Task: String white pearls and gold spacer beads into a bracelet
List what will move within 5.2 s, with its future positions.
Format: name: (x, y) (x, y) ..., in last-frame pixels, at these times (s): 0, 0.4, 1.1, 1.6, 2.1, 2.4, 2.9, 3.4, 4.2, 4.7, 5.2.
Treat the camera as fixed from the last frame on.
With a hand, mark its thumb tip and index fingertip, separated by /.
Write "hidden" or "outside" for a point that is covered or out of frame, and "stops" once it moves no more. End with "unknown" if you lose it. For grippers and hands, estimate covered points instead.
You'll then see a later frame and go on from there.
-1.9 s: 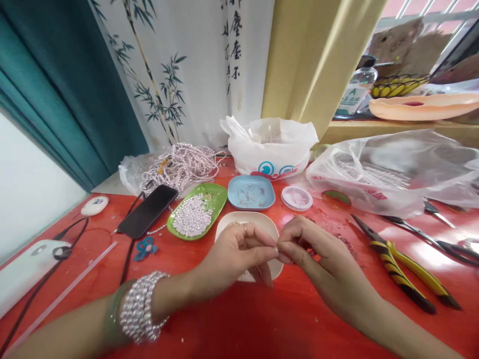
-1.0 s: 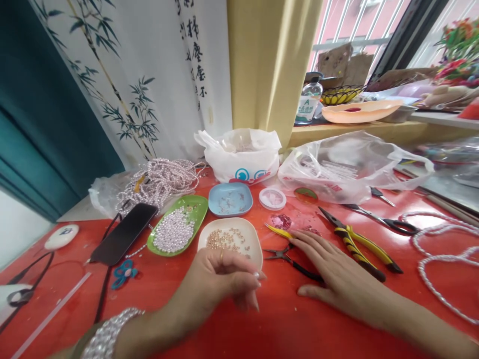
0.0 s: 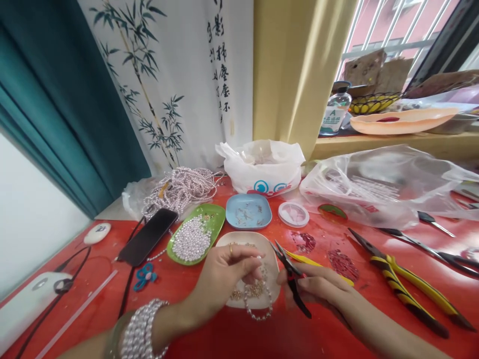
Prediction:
white pearl bracelet: (259, 298) (260, 297) (259, 297) (261, 300) (263, 298) (263, 299) (262, 299) (263, 303) (274, 295) (275, 293) (275, 291)
small black-handled pliers: (293, 277) (290, 278) (292, 281) (294, 279) (295, 295) (295, 294) (295, 293) (301, 294) stops
left hand: (260, 258)/(262, 257) (261, 261)/(262, 257) (260, 261)/(262, 257) (261, 260)/(264, 262) (263, 262)/(266, 262) (264, 263)/(267, 261) (263, 265)/(268, 267) (266, 269)/(260, 260) (270, 275)/(271, 268) (268, 273)/(269, 270) (266, 270)/(267, 268)
right hand: (298, 275)/(282, 283) (291, 286)/(291, 307) (292, 289)/(278, 298) (301, 288)/(282, 265) (301, 284)/(298, 323) (301, 286)/(295, 321) (294, 291)/(308, 332) (305, 295)/(297, 324) (301, 301)/(288, 315) (307, 306)/(287, 297) (306, 305)/(293, 313)

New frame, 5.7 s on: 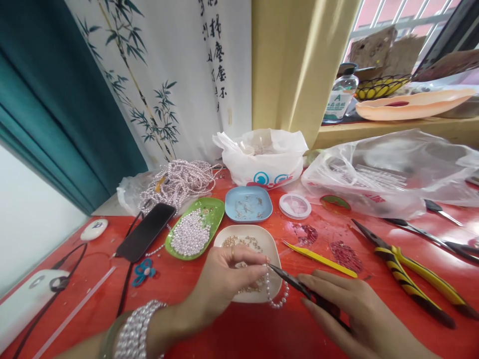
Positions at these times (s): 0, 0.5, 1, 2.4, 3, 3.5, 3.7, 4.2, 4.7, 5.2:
white pearl bracelet: (277, 287) (276, 287) (277, 290) (281, 291) (330, 269) hidden hidden hidden hidden (311, 240)
small black-handled pliers: (304, 289) (301, 293) (297, 298) (327, 268) stops
small clear plastic pouch: hidden hidden hidden hidden hidden hidden hidden (343, 226) (275, 287) (254, 283)
left hand: (267, 270)/(268, 263) (267, 272)/(268, 266) (269, 275)/(268, 269) (281, 280)/(276, 275) (288, 305)/(291, 298) (294, 315)/(298, 318) (291, 312)/(295, 313) (283, 314)/(293, 310) (279, 297)/(275, 285) (260, 257)/(267, 259)
right hand: (305, 300)/(295, 309) (316, 305)/(297, 314) (305, 304)/(283, 302) (289, 289)/(277, 256) (330, 236)/(312, 244) (299, 190)/(299, 185) (298, 190)/(298, 186) (349, 216)/(377, 242) (292, 247)/(285, 277) (275, 241)/(291, 260)

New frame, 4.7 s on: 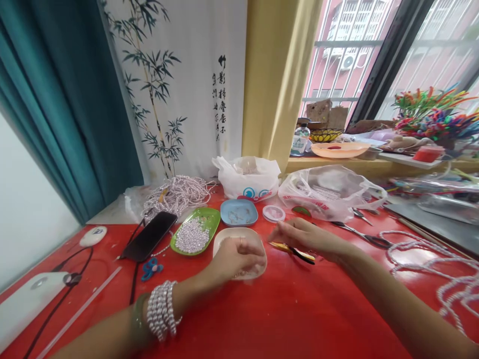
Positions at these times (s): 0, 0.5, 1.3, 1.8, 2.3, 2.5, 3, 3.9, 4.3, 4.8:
white pearl bracelet: hidden (284, 221) (273, 222) (266, 235) (277, 225) (273, 229) (272, 234) (265, 245) (264, 246) (259, 246)
small clear plastic pouch: (265, 251) (251, 254) (247, 253) (259, 283) (253, 260) (259, 267) (260, 271) (259, 259) (261, 258) (259, 251)
left hand: (267, 263)/(264, 259) (255, 235)/(258, 242) (243, 224)/(266, 229) (262, 276)/(271, 275) (265, 249)/(265, 259) (268, 256)/(269, 264) (274, 274)/(277, 278) (269, 261)/(269, 250) (271, 260)/(269, 249) (269, 261)/(267, 242)
right hand: (274, 223)/(270, 249) (264, 223)/(273, 236) (265, 230)/(259, 237) (253, 240)/(254, 256) (265, 205)/(256, 222) (258, 217)/(250, 230) (260, 217)/(249, 225) (261, 222)/(252, 221) (262, 220)/(257, 221) (260, 224)/(250, 227)

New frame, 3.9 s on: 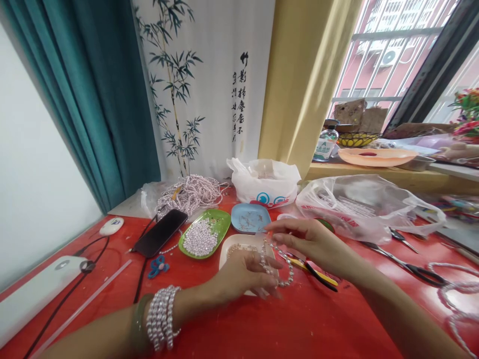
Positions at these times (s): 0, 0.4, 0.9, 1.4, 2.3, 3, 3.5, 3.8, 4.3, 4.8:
white pearl bracelet: (278, 263) (276, 264) (270, 263) (269, 265) (280, 260) (260, 341) (261, 351) (280, 317) (258, 270) (257, 257)
small clear plastic pouch: (269, 276) (271, 275) (269, 268) (269, 267) (281, 257) (261, 333) (265, 352) (280, 316) (258, 270) (257, 257)
left hand: (281, 283)/(282, 268) (284, 282)/(281, 266) (281, 283)/(280, 259) (279, 280)/(277, 254) (263, 247)/(264, 236) (261, 243)/(268, 241) (274, 315)/(293, 311) (269, 279)/(275, 278) (263, 250)/(270, 248) (260, 247)/(267, 247)
right hand: (274, 235)/(264, 232) (276, 234)/(270, 233) (273, 238)/(261, 239) (278, 230)/(274, 223) (284, 223)/(281, 227) (267, 236)/(264, 238) (269, 238)/(269, 248) (275, 233)/(272, 240) (266, 246)/(264, 251) (295, 213)/(293, 221)

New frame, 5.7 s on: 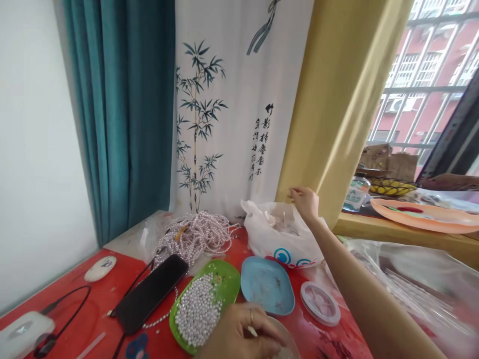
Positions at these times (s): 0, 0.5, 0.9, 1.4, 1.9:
left hand: (278, 347)/(291, 342) (284, 357)/(295, 355) (283, 347)/(292, 347) outside unknown
right hand: (287, 193)/(289, 189) (291, 205)/(289, 201) (299, 248)/(281, 239) unknown

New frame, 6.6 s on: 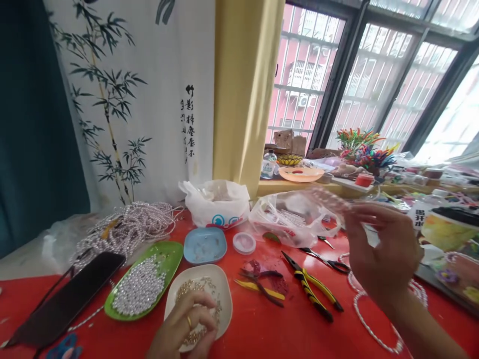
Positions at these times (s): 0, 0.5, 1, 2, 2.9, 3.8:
round spool of clear thread: (244, 243) (244, 243) (244, 243) (246, 245) (223, 227) (197, 238)
right hand: (334, 219)/(331, 211) (269, 252)/(264, 253) (255, 251)/(251, 252) (270, 238)/(263, 249) (308, 221)/(302, 231) unknown

